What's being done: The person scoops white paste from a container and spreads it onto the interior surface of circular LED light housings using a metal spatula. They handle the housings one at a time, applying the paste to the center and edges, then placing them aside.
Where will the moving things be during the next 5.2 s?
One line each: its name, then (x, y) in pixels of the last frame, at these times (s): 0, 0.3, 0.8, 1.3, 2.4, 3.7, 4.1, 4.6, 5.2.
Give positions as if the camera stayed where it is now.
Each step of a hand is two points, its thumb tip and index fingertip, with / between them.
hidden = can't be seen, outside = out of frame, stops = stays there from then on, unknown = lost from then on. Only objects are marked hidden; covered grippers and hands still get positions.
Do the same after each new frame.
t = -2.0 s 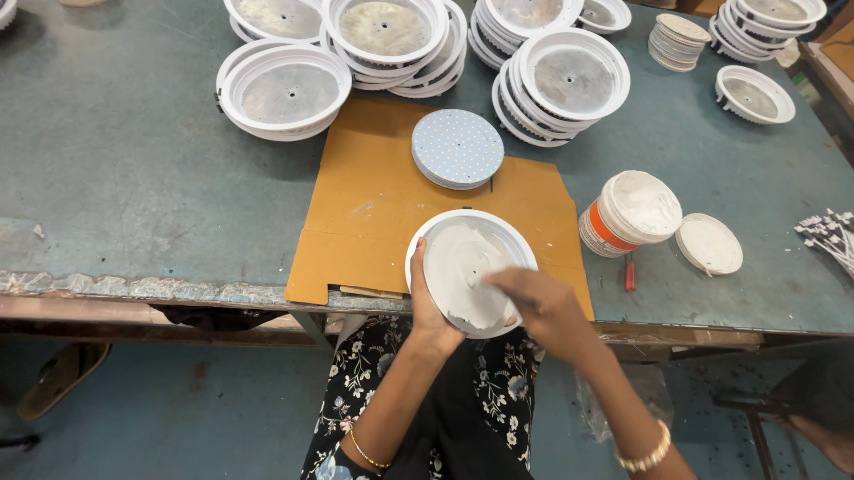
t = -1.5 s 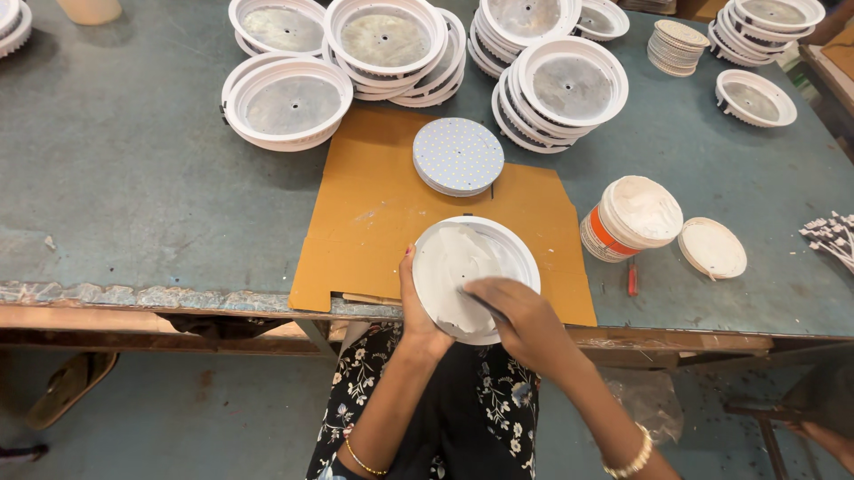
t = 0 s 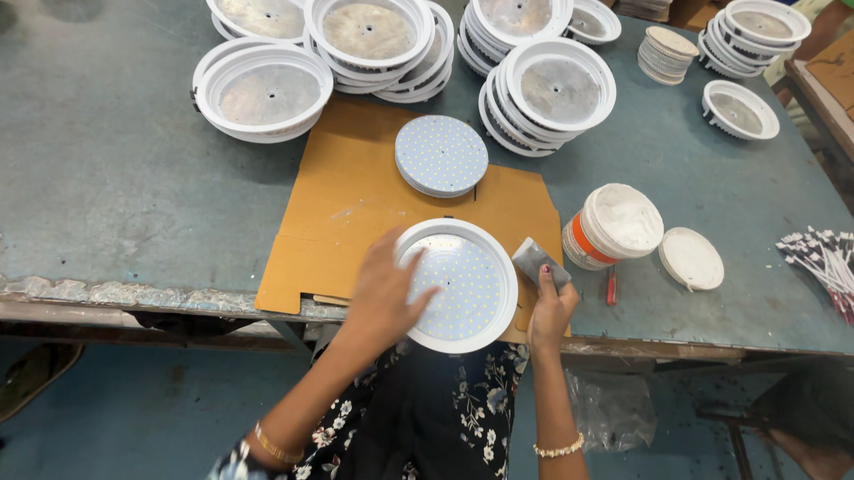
metal spatula: (539, 264) (542, 263) (541, 255) (533, 252) (514, 259) (598, 198) (614, 193) (610, 195) (637, 172)
white round light housing: (451, 284) (455, 283) (269, 245) outside hidden hidden hidden hidden hidden
round LED board with metal back: (450, 284) (454, 283) (269, 245) outside hidden hidden hidden hidden hidden
white round light housing: (267, 88) (267, 88) (267, 88) (267, 88) (330, 201) (390, 254) (395, 246) (405, 244) (427, 232)
left hand: (438, 290)/(424, 248) (413, 300)/(394, 264) (205, 279)/(211, 268) outside (269, 197)/(274, 168) (344, 220)/(358, 208) (347, 212)/(362, 201) (359, 210)/(372, 198) (381, 204)/(387, 190)
right hand: (547, 267)/(539, 261) (549, 266)/(544, 260) (546, 260)/(549, 251) (539, 255)/(540, 248) (519, 261)/(514, 256) (591, 204)/(596, 179) (609, 191)/(616, 175) (609, 190)/(611, 183) (644, 166)/(650, 158)

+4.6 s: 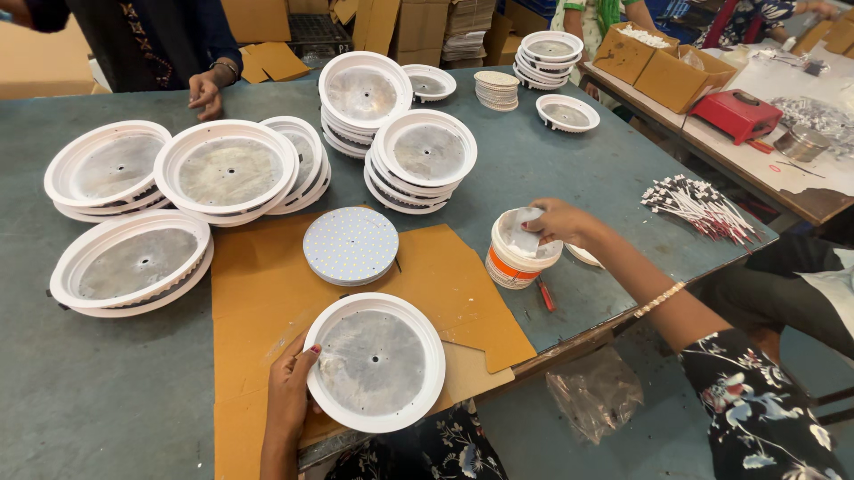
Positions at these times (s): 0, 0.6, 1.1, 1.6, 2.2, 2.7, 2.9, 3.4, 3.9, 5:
metal spatula: (526, 229) (540, 211) (398, 307) (418, 340) (441, 295) (430, 299) (420, 322) (436, 357) (458, 355) (458, 332)
white round light housing: (374, 361) (391, 340) (398, 336) (399, 338) (417, 333) (429, 327) (430, 320) (420, 318) (424, 326) (419, 331)
left hand: (315, 349)/(322, 328) (334, 333)/(334, 315) (339, 326)/(341, 307) (342, 324)/(340, 306) (379, 315)/(376, 289) (402, 301)/(399, 273) (397, 288)/(396, 265) (379, 283)/(383, 264) (389, 295)/(389, 274) (382, 316)/(379, 291)
right hand: (523, 226)/(522, 218) (544, 204)/(544, 196) (412, 323)/(392, 303) (439, 362)/(414, 340) (438, 289)/(442, 299) (425, 309)/(420, 294) (429, 330)/(410, 314) (469, 356)/(439, 348) (462, 359)/(445, 343) (462, 338)/(448, 325)

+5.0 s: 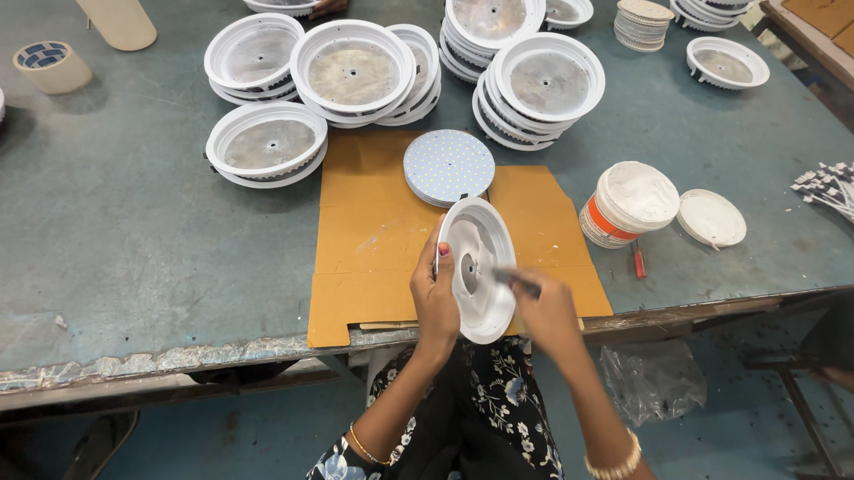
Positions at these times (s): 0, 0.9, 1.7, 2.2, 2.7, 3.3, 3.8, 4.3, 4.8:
metal spatula: (512, 280) (503, 232) (492, 247) (461, 303) (437, 275) (463, 266) (488, 261) (503, 281) (476, 309)
white round light housing: (475, 269) (475, 278) (468, 273) (470, 272) (462, 270) (457, 271) (456, 273) stops
left hand: (444, 245)/(446, 223) (450, 269)/(449, 239) (428, 251)/(436, 229) (426, 250)/(438, 227) (412, 246)/(425, 226) (410, 247)/(424, 227) (409, 250)/(422, 230) (411, 257)/(421, 234) (412, 266)/(420, 241)
right hand: (514, 286)/(504, 271) (494, 235)/(501, 240) (486, 254)/(490, 255) (489, 316)/(463, 297) (455, 293)/(432, 268) (475, 275)/(457, 253) (493, 269)/(481, 253) (500, 285)/(491, 270) (479, 314)/(470, 300)

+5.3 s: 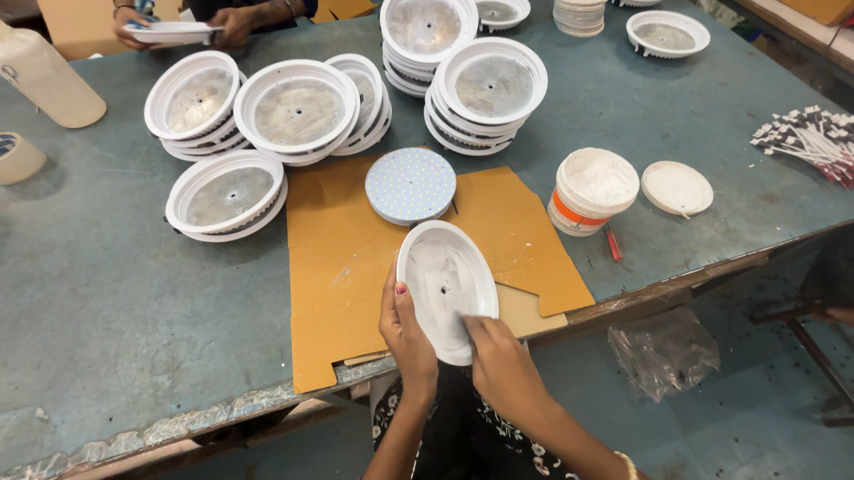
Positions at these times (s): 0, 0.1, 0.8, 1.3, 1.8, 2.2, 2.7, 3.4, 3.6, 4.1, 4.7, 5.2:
metal spatula: (470, 323) (465, 328) (495, 345) (465, 319) (502, 247) (505, 250) (515, 248) (513, 250) (507, 254) (503, 257) (503, 263) (660, 121)
round LED board with metal back: (411, 183) (411, 183) (411, 183) (411, 183) (411, 183) (411, 183) (411, 183) (411, 183) (411, 183) (416, 187) (415, 158) (363, 344)
left hand: (399, 287)/(404, 261) (400, 289)/(406, 260) (388, 279)/(398, 255) (383, 285)/(392, 261) (414, 347)/(422, 366) (409, 373)/(400, 376) (372, 359)/(366, 350) (459, 200)/(417, 138) (455, 206)/(418, 140) (452, 209)/(406, 157) (428, 164)/(390, 117) (289, 393)/(335, 316)
right hand: (482, 349)/(466, 319) (479, 340)/(459, 320) (516, 341)/(470, 335) (469, 336)/(458, 300) (506, 249)/(499, 246) (508, 252)/(500, 249) (520, 250)/(512, 247) (516, 251)/(505, 249) (507, 253)/(500, 256) (505, 256)/(498, 256) (504, 264)/(498, 264) (680, 123)/(677, 124)

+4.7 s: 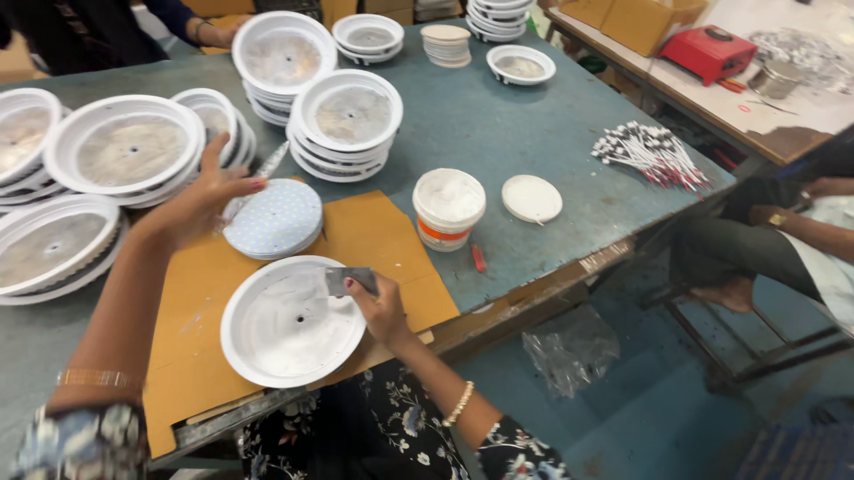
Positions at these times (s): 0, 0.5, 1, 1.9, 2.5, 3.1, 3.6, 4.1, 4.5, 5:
metal spatula: (351, 281) (448, 135) outside (451, 173) (464, 167) (458, 134) (412, 233) (427, 238) (426, 243) (410, 282)
round LED board with metal back: (256, 184) (198, 388) (216, 361) (203, 377) (245, 363) (412, 275) (400, 260) (393, 271) (399, 281) (404, 275)
left hand: (257, 189)/(225, 145) (75, 461)/(154, 361) outside (102, 420)/(157, 340) (132, 398)/(201, 336) (337, 270)/(393, 241) (337, 261)/(381, 230) (348, 286)/(375, 267) (374, 289)/(384, 250) (377, 273)/(394, 255)
right hand: (349, 282)/(348, 282) (462, 135)/(463, 137) outside (456, 177)/(455, 169) (467, 169)/(463, 168) (461, 137)/(461, 134) (415, 240)/(405, 219) (424, 242)/(428, 242) (414, 249)/(419, 248) (406, 285)/(394, 265)

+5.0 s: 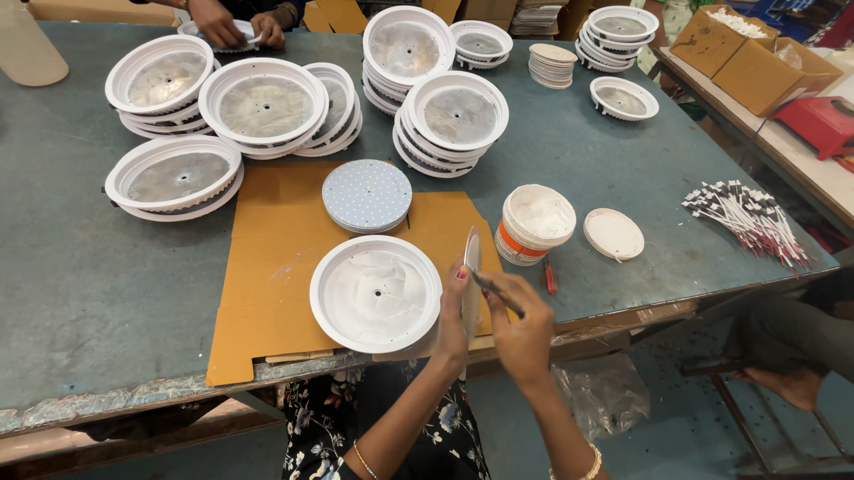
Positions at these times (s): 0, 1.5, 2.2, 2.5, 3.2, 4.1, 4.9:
metal spatula: (495, 292) (480, 315) (489, 296) (481, 324) (460, 362) (478, 299) (463, 337)
round LED board with metal back: (471, 281) (449, 285) (453, 292) (455, 297) (445, 302) (444, 308) (437, 299)
left hand: (459, 275)/(472, 261) (434, 287)/(444, 256) (433, 294)/(449, 264) (440, 296)/(453, 273) (401, 280)/(452, 275) (401, 292)/(451, 288) (410, 299)/(441, 284)
right hand: (490, 294)/(484, 273) (473, 315)/(475, 307) (481, 294)/(485, 289) (474, 324)/(478, 319) (472, 362)/(446, 339) (480, 304)/(466, 288) (464, 337)/(467, 334)

